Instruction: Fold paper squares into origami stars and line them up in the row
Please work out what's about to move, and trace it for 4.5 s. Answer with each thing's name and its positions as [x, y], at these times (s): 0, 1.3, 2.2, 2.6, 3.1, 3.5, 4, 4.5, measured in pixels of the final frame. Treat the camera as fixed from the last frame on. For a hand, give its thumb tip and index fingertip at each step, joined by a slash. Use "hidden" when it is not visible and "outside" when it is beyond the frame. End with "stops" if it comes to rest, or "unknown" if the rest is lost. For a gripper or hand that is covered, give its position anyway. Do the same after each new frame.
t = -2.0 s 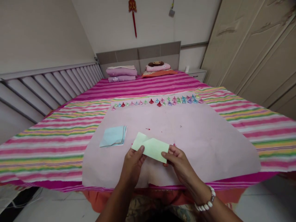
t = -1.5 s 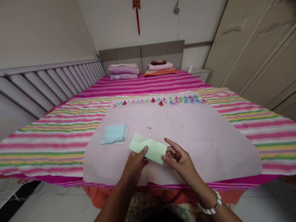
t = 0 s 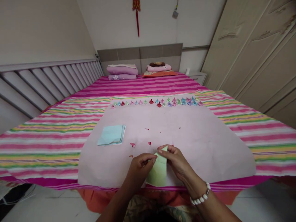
light green origami paper: [158, 168] [151, 149] [155, 155] [154, 155] [153, 155] [152, 154] [152, 153] [153, 164]
left hand: [156, 160]/[158, 158] [146, 152]/[146, 156] [151, 159]/[149, 156] [154, 158]/[152, 166] [151, 157]/[149, 166] [148, 156]/[145, 165] [148, 155]/[146, 165] [153, 153]/[148, 160]
right hand: [159, 149]/[160, 150] [158, 159]/[159, 158] [155, 154]/[160, 161] [156, 154]/[160, 161] [155, 154]/[159, 161] [151, 163]/[154, 167] [157, 157]/[155, 152] [151, 161]/[157, 164]

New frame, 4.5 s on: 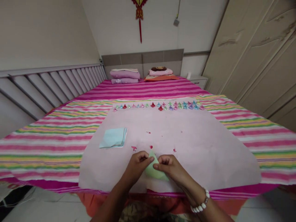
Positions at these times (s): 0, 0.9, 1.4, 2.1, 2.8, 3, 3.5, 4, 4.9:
light green origami paper: [154, 168] [157, 164] [157, 166] [155, 158] [155, 162] [155, 162] [157, 160] [157, 153] [153, 157]
left hand: [154, 157]/[149, 163] [151, 159]/[152, 162] [151, 160]/[151, 164] [155, 157]/[157, 152] [150, 159]/[154, 158] [150, 160]/[156, 154] [151, 157]/[154, 153] [152, 154]/[153, 156] [151, 145]/[152, 150]
right hand: [153, 164]/[159, 168] [160, 152]/[160, 163] [159, 154]/[160, 163] [157, 157]/[160, 163] [159, 160]/[154, 153] [160, 159]/[154, 153] [162, 154]/[159, 153] [157, 160]/[160, 161] [153, 166]/[157, 172]

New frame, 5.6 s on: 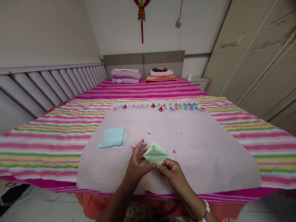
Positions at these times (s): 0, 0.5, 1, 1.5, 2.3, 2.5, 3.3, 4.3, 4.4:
light green origami paper: [155, 154] [156, 158] [156, 159] [155, 157] [155, 155] [156, 154] [160, 161] [157, 159] [157, 161]
left hand: [155, 163]/[147, 143] [153, 160]/[155, 156] [153, 163]/[157, 163] [158, 165]/[154, 163] [152, 153]/[141, 139] [146, 149]/[137, 138] [156, 169]/[157, 173] [156, 159]/[157, 163] [155, 160]/[158, 161]
right hand: [155, 163]/[160, 171] [153, 167]/[158, 174] [154, 166]/[154, 169] [159, 158]/[160, 162] [160, 155]/[163, 161] [162, 153]/[162, 159] [163, 165]/[157, 153] [159, 161]/[160, 160] [160, 162]/[160, 160]

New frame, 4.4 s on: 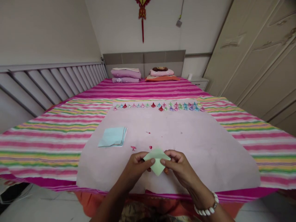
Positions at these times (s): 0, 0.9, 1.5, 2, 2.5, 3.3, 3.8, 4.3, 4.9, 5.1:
light green origami paper: [157, 160] [156, 163] [157, 165] [156, 160] [158, 160] [160, 154] [157, 149] [158, 151] [159, 157] [159, 159]
left hand: [156, 159]/[158, 160] [158, 160]/[154, 152] [155, 158]/[152, 163] [156, 159]/[153, 152] [157, 164]/[154, 170] [156, 153]/[156, 155] [160, 150]/[162, 154] [157, 154]/[157, 144] [158, 155]/[161, 145] [158, 158]/[163, 150]
right hand: [160, 161]/[160, 160] [157, 160]/[159, 151] [160, 160]/[163, 164] [161, 156]/[163, 160] [161, 158]/[164, 162] [159, 153]/[161, 155] [162, 152]/[158, 154] [162, 153]/[157, 149] [164, 155]/[160, 151] [165, 157]/[160, 153]

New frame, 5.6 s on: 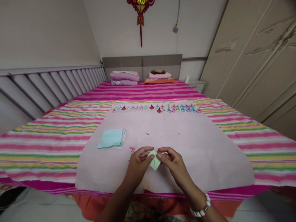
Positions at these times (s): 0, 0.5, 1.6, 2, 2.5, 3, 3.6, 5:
light green origami paper: [155, 160] [156, 158] [157, 161] [153, 153] [153, 156] [154, 157] [155, 158] [156, 153]
left hand: [156, 155]/[155, 149] [155, 150]/[155, 155] [158, 163]/[156, 164] [156, 154]/[158, 160] [154, 154]/[155, 158] [155, 158]/[150, 154] [153, 158]/[154, 157] [151, 150]/[155, 156]
right hand: [159, 154]/[158, 152] [155, 155]/[155, 159] [158, 156]/[159, 155] [156, 157]/[156, 152] [153, 161]/[157, 161] [156, 158]/[157, 152] [158, 159]/[158, 157] [158, 152]/[158, 159]

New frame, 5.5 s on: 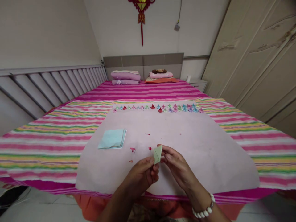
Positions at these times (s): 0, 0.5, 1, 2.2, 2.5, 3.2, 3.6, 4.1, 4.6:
light green origami paper: [158, 154] [159, 158] [156, 159] [156, 161] [154, 161] [157, 160] [157, 163] [156, 158] [158, 161]
left hand: [155, 157]/[156, 162] [156, 159]/[160, 158] [156, 158]/[157, 160] [157, 161]/[155, 158] [151, 155]/[150, 165] [154, 160]/[158, 163] [153, 161]/[153, 163] [159, 162]/[157, 155] [157, 161]/[158, 158]
right hand: [166, 154]/[159, 147] [162, 157]/[162, 160] [157, 160]/[157, 160] [156, 160]/[158, 162] [158, 160]/[159, 161] [162, 154]/[161, 162] [159, 157]/[159, 163] [156, 160]/[156, 161] [159, 159]/[158, 156]

